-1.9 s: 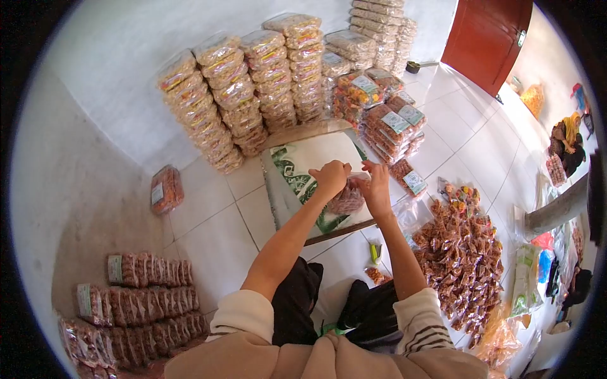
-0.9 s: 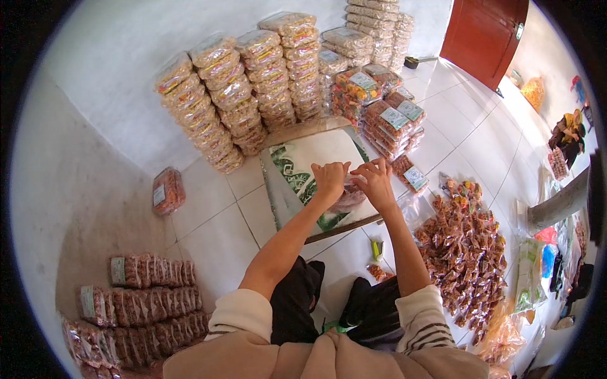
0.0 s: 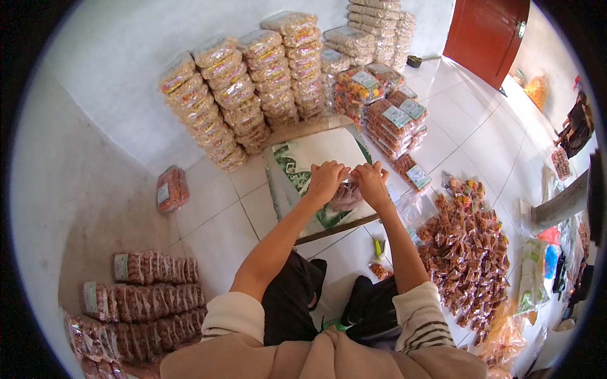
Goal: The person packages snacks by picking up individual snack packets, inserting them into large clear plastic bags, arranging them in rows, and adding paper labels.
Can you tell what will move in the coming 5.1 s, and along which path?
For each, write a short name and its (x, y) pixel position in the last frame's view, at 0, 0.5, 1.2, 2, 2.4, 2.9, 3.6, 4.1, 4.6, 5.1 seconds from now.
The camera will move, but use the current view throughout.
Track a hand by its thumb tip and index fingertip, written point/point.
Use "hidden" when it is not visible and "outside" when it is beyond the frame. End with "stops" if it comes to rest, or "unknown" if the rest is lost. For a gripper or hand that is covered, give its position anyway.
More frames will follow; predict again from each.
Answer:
left hand: (348, 171)/(342, 174) (352, 160)/(347, 164) (338, 176)/(335, 176) (346, 187)/(345, 180) (346, 187)/(346, 179) (345, 186)/(344, 182) (348, 167)/(343, 168) (346, 182)/(336, 184) (345, 184)/(341, 174) (341, 191)/(346, 183)
right hand: (354, 175)/(354, 175) (357, 175)/(361, 174) (349, 178)/(351, 178) (357, 174)/(360, 174) (358, 190)/(357, 183) (357, 184)/(357, 182) (359, 168)/(361, 167) (354, 191)/(356, 181) (356, 194)/(352, 184) (362, 191)/(355, 184)

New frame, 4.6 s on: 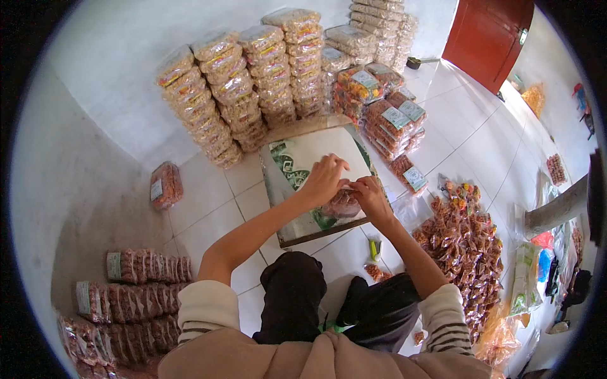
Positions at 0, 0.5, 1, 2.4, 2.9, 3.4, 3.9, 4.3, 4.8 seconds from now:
filled snack bag with paper label: (341, 203) (345, 200) (348, 201) (351, 183) stops
lime green stapler: (374, 248) (374, 248) (374, 248) (374, 248) (374, 248) (388, 238) (363, 226) stops
left hand: (345, 185)/(341, 174) (341, 192)/(346, 183) (347, 192)/(349, 186) (347, 211)/(349, 214) (353, 215)/(352, 215) (355, 217)/(353, 217) (355, 216)/(354, 216) (354, 217)/(354, 217) (360, 210)/(358, 212)
right hand: (356, 196)/(352, 185) (362, 192)/(355, 185) (365, 192)/(362, 189) (366, 216)/(362, 209) (387, 234)/(396, 232) (386, 237)/(392, 233) (367, 214)/(357, 221) (362, 211)/(358, 218) (362, 214)/(358, 215)

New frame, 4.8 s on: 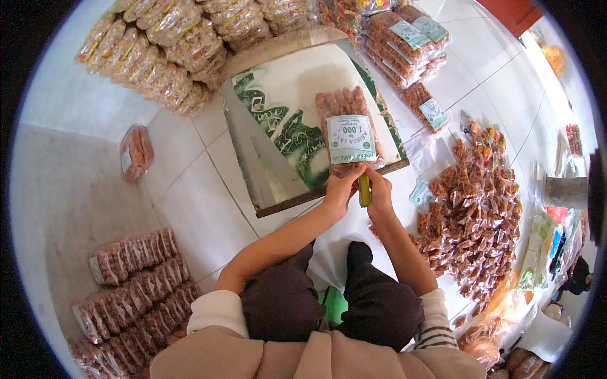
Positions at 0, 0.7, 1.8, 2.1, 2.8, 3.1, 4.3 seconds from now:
filled snack bag with paper label: (348, 130) (352, 131) (368, 155) (490, 228) (464, 116) (448, 99) (440, 108)
lime green stapler: (364, 189) (377, 194) (384, 204) stops
large clear plastic bag: hidden hidden (427, 154) (427, 154) (427, 154) (427, 154) (475, 166)
left hand: (363, 166)/(361, 166) (355, 171)/(356, 168) (356, 149)/(356, 154) (454, 189)/(449, 184) (449, 121)/(419, 110) (434, 112)/(413, 93) (482, 144)/(471, 146)
right hand: (366, 169)/(360, 170) (383, 175)/(372, 177) (377, 154)/(371, 156) (488, 230)/(473, 209) (463, 132)/(468, 125) (451, 124)/(460, 115) (508, 176)/(515, 177)

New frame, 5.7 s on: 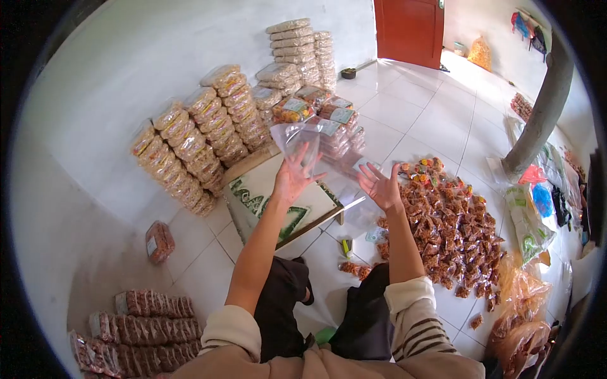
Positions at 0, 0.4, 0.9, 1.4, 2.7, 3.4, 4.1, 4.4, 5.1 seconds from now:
large clear plastic bag: (321, 157) (315, 173) (313, 204) (315, 208) (279, 206) (286, 194) stops
bunch of small brown snack packets: hidden hidden hidden hidden hidden hidden hidden (444, 266) (472, 262)
left hand: (286, 151)/(304, 143) (265, 170)/(259, 169) (317, 190)/(313, 183) (312, 193)/(302, 186) (260, 217)/(265, 203) (333, 215)/(333, 203) (443, 264)/(448, 255) (432, 269)/(438, 254) (467, 246)/(468, 249)
right hand: (401, 164)/(368, 163) (351, 173)/(348, 168) (327, 192)/(330, 188) (336, 187)/(338, 183) (289, 203)/(279, 198) (366, 209)/(370, 202) (443, 292)/(444, 290) (442, 268)/(449, 269) (480, 271)/(481, 266)

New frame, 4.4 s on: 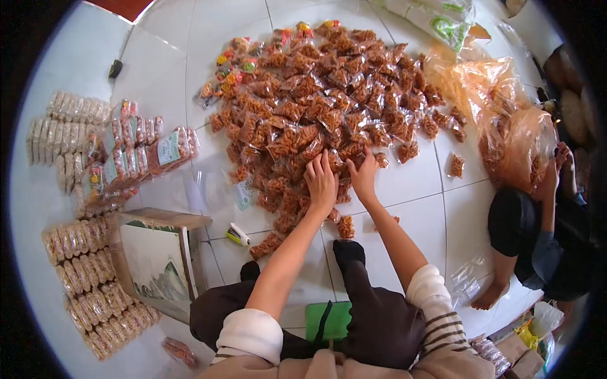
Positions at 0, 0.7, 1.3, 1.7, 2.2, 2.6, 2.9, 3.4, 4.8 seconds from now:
large clear plastic bag: (156, 261) (156, 261) (156, 261) (156, 261) (156, 261) (156, 261) (154, 266) (155, 264) (175, 275)
bunch of small brown snack packets: (349, 154) (375, 167) (206, 301) (173, 336) (172, 322) (193, 277) (186, 271) (183, 274) (164, 267)
left hand: (337, 173)/(325, 151) (335, 162)/(348, 145) outside/(165, 313) (188, 375)/(188, 345) (184, 341)/(166, 319) (181, 298)/(175, 298) (173, 286)/(172, 288) (169, 284)/(169, 283) (182, 297)/(162, 283)
right hand: (350, 159)/(361, 149) (405, 178)/(400, 161) (225, 322)/(243, 283) (195, 368)/(134, 357) (179, 356)/(159, 338) (187, 287)/(189, 272) (182, 284)/(179, 265) (181, 286)/(172, 274) (162, 279)/(153, 266)

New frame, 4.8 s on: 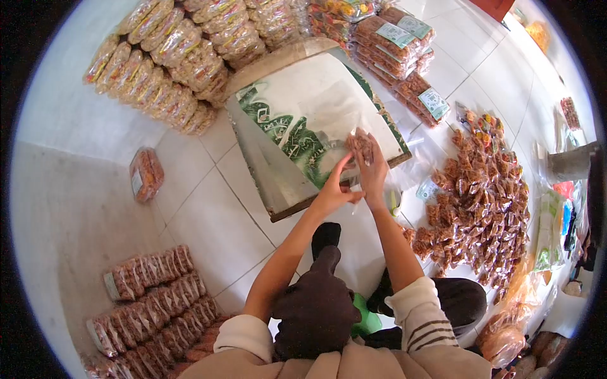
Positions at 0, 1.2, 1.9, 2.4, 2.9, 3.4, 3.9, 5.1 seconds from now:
large clear plastic bag: (355, 163) (352, 138) (346, 127) stops
bunch of small brown snack packets: (361, 147) (366, 121) (358, 113) stops
bunch of small brown snack packets: hidden hidden hidden hidden (457, 256) (501, 263) (530, 279) (446, 230)
left hand: (363, 193)/(352, 154) (346, 131)/(332, 126) (348, 133)/(347, 119) (477, 226)/(488, 216) (458, 255)/(460, 246) (507, 251)/(503, 248) (527, 292)/(537, 258) (412, 227)/(403, 212)
right hand: (357, 152)/(370, 135) (364, 133)/(378, 123) (423, 247)/(420, 229) (479, 299)/(480, 293) (451, 259)/(455, 261) (495, 270)/(500, 265) (524, 298)/(535, 271) (450, 229)/(451, 231)

